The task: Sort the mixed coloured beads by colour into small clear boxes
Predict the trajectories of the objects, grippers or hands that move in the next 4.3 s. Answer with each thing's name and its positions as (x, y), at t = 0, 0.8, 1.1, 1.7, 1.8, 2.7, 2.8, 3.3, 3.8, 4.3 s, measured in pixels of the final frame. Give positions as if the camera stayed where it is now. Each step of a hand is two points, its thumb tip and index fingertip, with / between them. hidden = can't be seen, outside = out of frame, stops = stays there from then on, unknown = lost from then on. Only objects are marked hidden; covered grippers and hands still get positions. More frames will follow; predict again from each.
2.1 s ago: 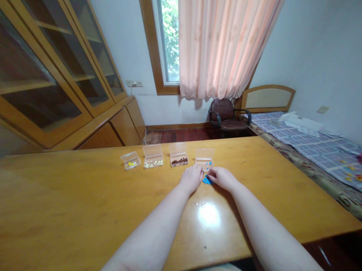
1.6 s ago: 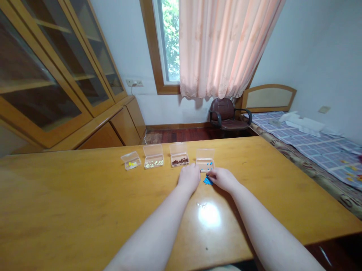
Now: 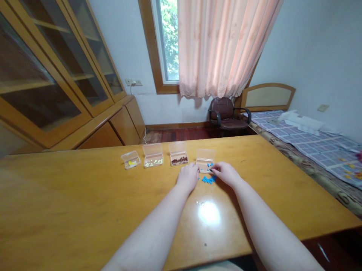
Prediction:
small blue bead: (199, 178) (198, 166) (197, 166) (197, 166) (197, 166) hidden hidden hidden hidden hidden
left hand: (198, 171)/(198, 171) (200, 178)/(196, 175) (198, 176)/(196, 173) (200, 175)/(197, 174) (200, 173)/(198, 173) (198, 168)/(198, 167) (198, 169)/(198, 168) (199, 170)/(198, 170) (203, 176)/(203, 176) (202, 179)/(202, 179)
right hand: (212, 170)/(211, 171) (217, 175)/(215, 178) (218, 175)/(215, 177) (218, 176)/(216, 178) (218, 175)/(216, 177) (215, 176)/(216, 179) (214, 175)/(215, 178) (215, 175)/(215, 176) (216, 175)/(216, 178) (212, 174)/(210, 174)

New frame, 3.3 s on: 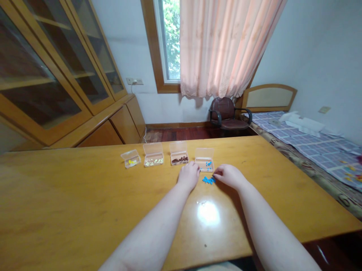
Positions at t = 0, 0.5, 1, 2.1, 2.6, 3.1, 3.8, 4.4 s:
small blue bead: hidden (212, 177) (210, 174) (210, 166) hidden hidden hidden hidden
small blue bead: hidden hidden (204, 178) (204, 176) (200, 168) (200, 167) hidden hidden
small blue bead: hidden hidden hidden hidden (207, 176) (209, 175) (210, 167) hidden
left hand: (199, 170)/(198, 170) (203, 176)/(204, 176) (202, 179)/(202, 179) (203, 177)/(202, 177) (199, 169)/(201, 166) (203, 176)/(203, 176) stops
right hand: (215, 175)/(215, 176) (216, 176)/(216, 179) (212, 174)/(210, 174) (213, 168)/(211, 166) (209, 175)/(208, 177) (211, 174)/(211, 178) (212, 169)/(209, 168) (220, 177)/(216, 177)

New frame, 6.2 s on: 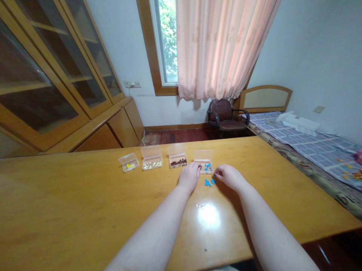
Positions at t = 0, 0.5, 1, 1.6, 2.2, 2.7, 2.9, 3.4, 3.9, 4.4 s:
left hand: (200, 169)/(200, 167) (204, 177)/(206, 176) (205, 181)/(207, 180) (204, 180)/(204, 179) (204, 175)/(203, 175) (198, 168)/(199, 167) (199, 168)/(200, 165) (202, 178)/(199, 178) (201, 177)/(199, 178) (200, 172)/(203, 167)

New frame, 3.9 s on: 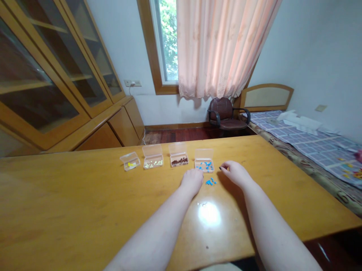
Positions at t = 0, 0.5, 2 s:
left hand: (201, 175)/(200, 176) (201, 170)/(204, 166) (204, 180)/(205, 180)
right hand: (222, 168)/(221, 171) (215, 173)/(216, 178) (212, 182)/(209, 183)

